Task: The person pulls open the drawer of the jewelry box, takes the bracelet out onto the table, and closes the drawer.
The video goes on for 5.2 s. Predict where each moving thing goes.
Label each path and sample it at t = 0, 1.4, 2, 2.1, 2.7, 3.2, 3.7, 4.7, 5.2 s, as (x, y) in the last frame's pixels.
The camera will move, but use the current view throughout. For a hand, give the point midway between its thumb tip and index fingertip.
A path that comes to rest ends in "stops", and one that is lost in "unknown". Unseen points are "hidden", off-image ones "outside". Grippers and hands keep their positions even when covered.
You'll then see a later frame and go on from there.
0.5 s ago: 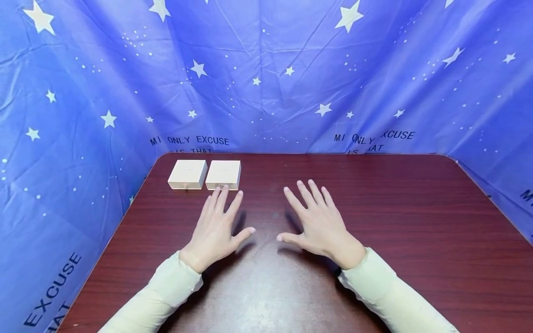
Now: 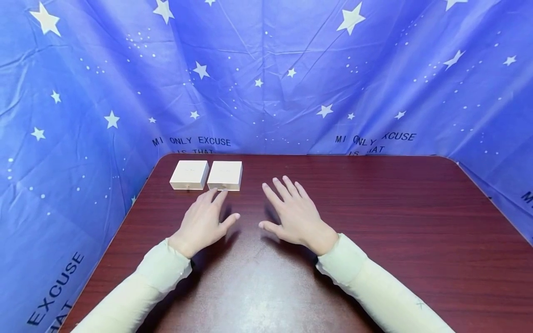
left hand: (239, 203) (227, 174) (225, 174) (225, 174) (229, 172) (230, 172) (230, 173) (233, 175) (234, 176)
right hand: (269, 205) (245, 191) (242, 187) (242, 187) (238, 192) (237, 194) (237, 194) (243, 195) (246, 195)

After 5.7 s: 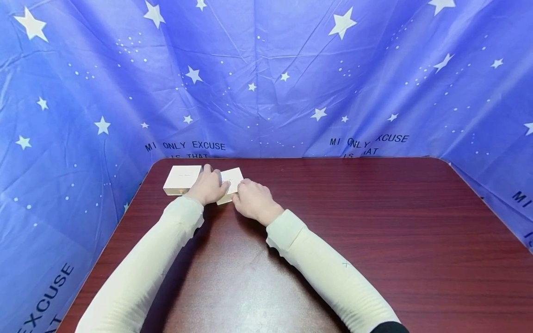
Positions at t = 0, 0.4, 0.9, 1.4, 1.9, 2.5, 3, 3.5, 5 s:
white jewelry box with sliding drawer: (228, 185) (231, 187) (233, 188) (236, 189) (237, 190) (240, 191) (241, 192) (244, 193) (251, 195)
left hand: (229, 182) (230, 183) (232, 182) (232, 184) (234, 186) (236, 188) (239, 190) (241, 192) (247, 197)
right hand: (245, 197) (247, 195) (248, 196) (249, 197) (251, 197) (254, 197) (257, 199) (259, 199) (267, 201)

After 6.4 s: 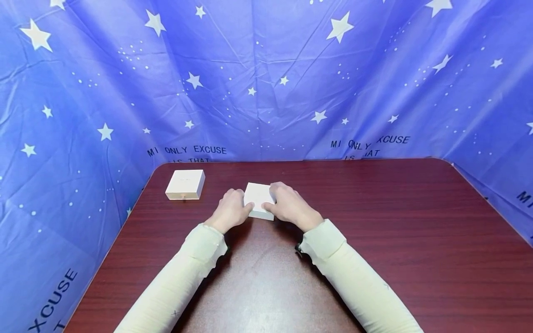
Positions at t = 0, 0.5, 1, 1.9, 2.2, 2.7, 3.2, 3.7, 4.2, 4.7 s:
right hand: (274, 202) (278, 198) (280, 196) (281, 196) (281, 196) (281, 192) (295, 190) (297, 199) stops

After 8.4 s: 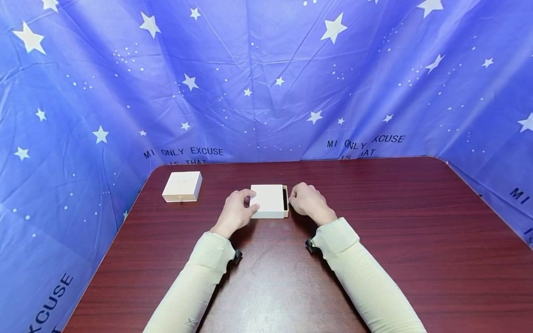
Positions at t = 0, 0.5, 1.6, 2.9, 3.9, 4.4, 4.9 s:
right hand: (299, 202) (302, 201) (305, 202) (310, 202) (314, 202) stops

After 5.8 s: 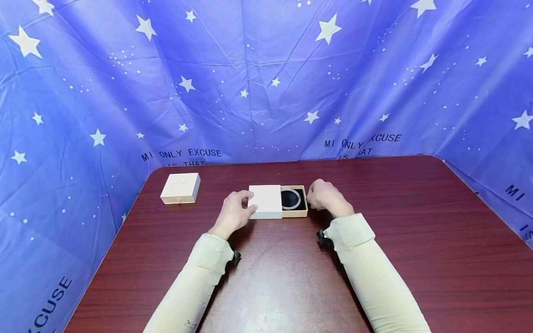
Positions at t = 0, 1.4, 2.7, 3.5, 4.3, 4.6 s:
right hand: (319, 201) (321, 202) (310, 190) (294, 193) (292, 197) (293, 197)

